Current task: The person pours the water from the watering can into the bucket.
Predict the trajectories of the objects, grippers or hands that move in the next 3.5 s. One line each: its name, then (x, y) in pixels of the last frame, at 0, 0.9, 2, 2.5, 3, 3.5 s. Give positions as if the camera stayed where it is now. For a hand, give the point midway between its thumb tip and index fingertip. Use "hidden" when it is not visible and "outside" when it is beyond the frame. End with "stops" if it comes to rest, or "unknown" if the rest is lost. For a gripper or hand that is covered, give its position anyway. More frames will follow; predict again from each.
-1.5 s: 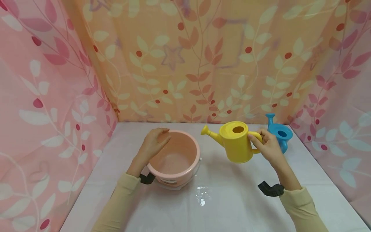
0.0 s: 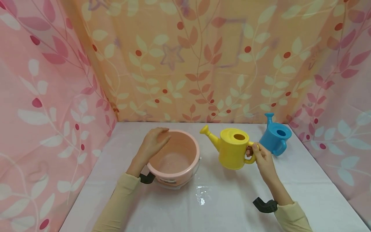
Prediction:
yellow watering can: (233, 150) (231, 150) (243, 142) (246, 139) (250, 137) (250, 137)
right hand: (251, 147) (246, 153) (253, 149) (255, 146) (258, 143) (258, 143)

